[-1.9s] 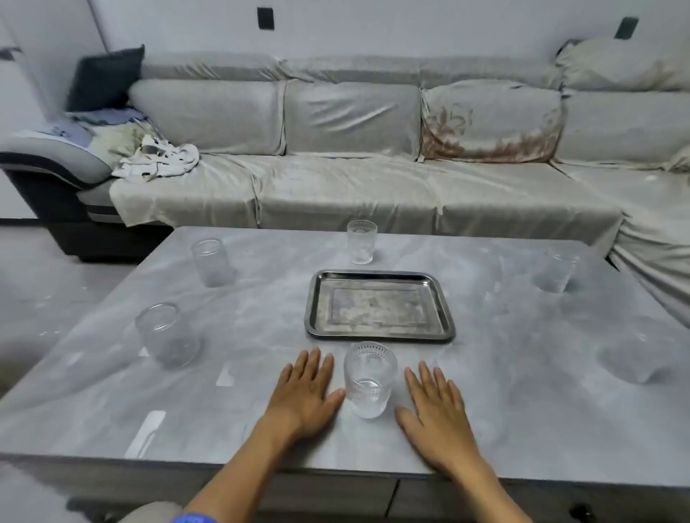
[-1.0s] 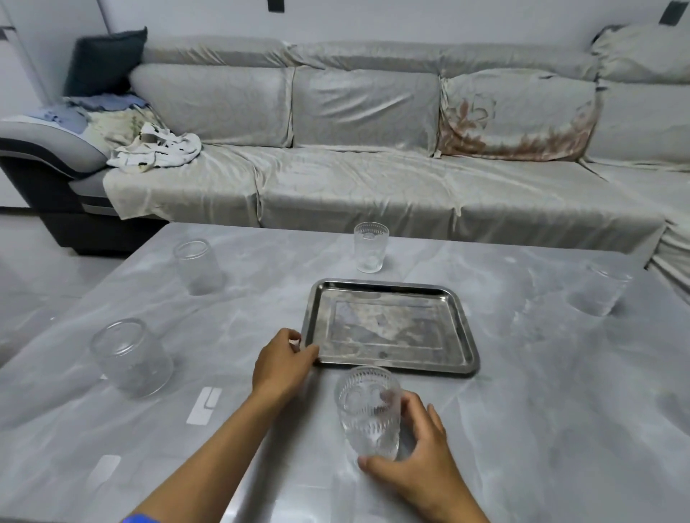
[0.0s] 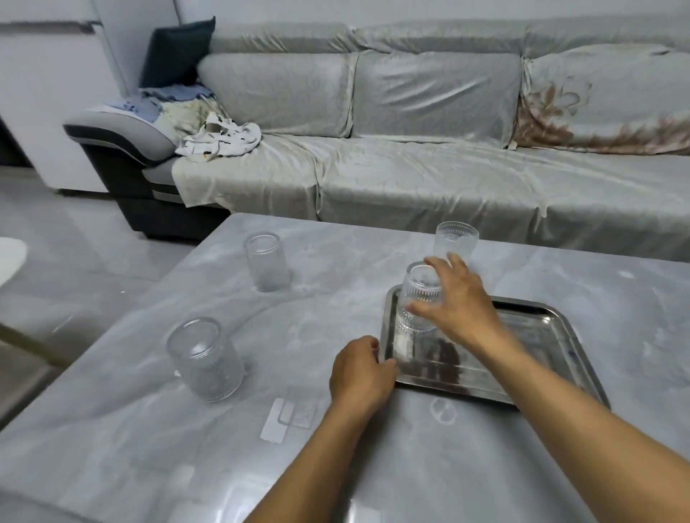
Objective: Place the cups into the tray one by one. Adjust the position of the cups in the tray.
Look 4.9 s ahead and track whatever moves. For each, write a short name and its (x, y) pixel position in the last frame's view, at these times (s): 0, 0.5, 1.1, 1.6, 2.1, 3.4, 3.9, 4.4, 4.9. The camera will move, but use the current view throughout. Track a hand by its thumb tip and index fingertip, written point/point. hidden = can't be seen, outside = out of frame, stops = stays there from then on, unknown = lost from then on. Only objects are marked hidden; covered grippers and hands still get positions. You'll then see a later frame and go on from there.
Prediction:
clear ribbed glass cup: (206, 360) (205, 358) (489, 320) (467, 302) stops
clear ribbed glass cup: outside outside outside outside outside outside (521, 309) stops
left hand: (386, 353)/(380, 342) (236, 354)/(183, 323) (438, 327)/(412, 294) (385, 369)/(387, 359) (452, 372)/(445, 331) (459, 391)/(460, 366) (445, 380)/(433, 385) (396, 361)/(396, 352) (275, 262)/(238, 234)
right hand: (407, 308)/(428, 268) (412, 427)/(410, 392) (463, 346)/(501, 302) (448, 318)/(477, 289) (536, 388)/(569, 346) (678, 362)/outside (498, 322)/(540, 300) (432, 403)/(432, 377) (350, 467)/(352, 419)

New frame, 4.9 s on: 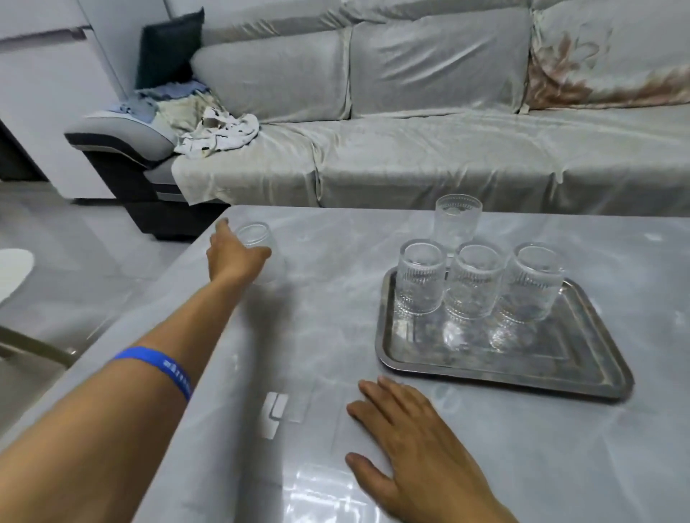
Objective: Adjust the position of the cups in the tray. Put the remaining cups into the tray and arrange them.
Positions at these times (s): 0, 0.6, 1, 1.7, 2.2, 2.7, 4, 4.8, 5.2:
clear ribbed glass cup: (256, 246) (362, 277) (420, 318) stops
clear ribbed glass cup: (456, 221) (456, 221) (456, 221) (454, 220) (470, 188) (477, 274) (482, 322) stops
left hand: (267, 251)/(229, 224) (379, 277)/(346, 256) (455, 327)/(413, 287) (384, 334)/(391, 327) (372, 318)/(369, 298) (517, 312)/(481, 277) (388, 363)/(389, 350) (579, 361)/(597, 343) outside
right hand: (346, 459)/(350, 408) (368, 457)/(361, 411) (385, 493)/(374, 437) (466, 220)/(458, 199) (485, 191)/(477, 196) (536, 302)/(544, 273) (560, 405)/(548, 387) outside outside

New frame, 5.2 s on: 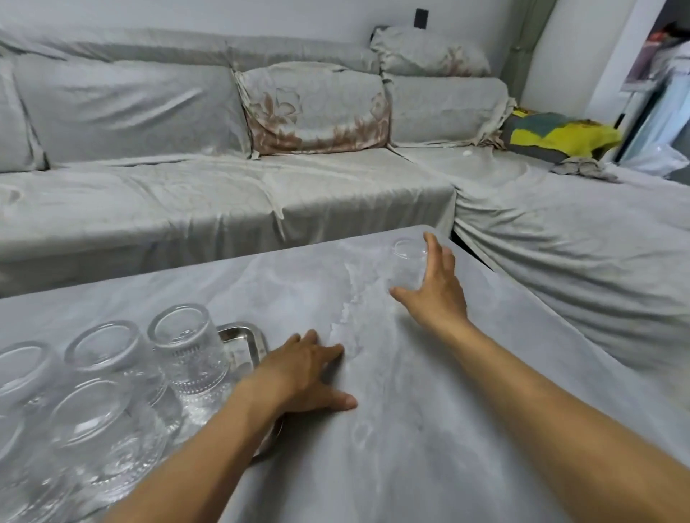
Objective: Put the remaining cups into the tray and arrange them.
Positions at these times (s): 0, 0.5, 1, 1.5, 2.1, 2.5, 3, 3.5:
clear ribbed glass cup: (27, 388) (27, 388) (27, 388) (27, 388) (13, 381) (12, 381) (5, 385) outside
clear ribbed glass cup: (121, 367) (121, 367) (121, 367) (121, 367) (121, 367) (121, 367) (109, 357) (105, 359)
clear ribbed glass cup: (190, 350) (190, 350) (190, 350) (190, 350) (188, 333) (181, 337) stops
clear ribbed glass cup: (24, 474) (24, 474) (24, 474) (24, 474) (7, 468) outside stops
clear ribbed glass cup: (411, 267) (385, 289) (171, 416) (166, 416) (183, 406) (177, 414) stops
left hand: (357, 401)/(342, 350) (340, 401)/(326, 369) outside outside outside/(24, 395) outside (3, 410)/(14, 369) outside
right hand: (392, 289)/(424, 234) (363, 300)/(382, 267) (152, 437)/(207, 337) (189, 450)/(205, 347) (231, 433)/(200, 340) (227, 372)/(208, 308) (71, 393)/(95, 345) (229, 332)/(232, 319)

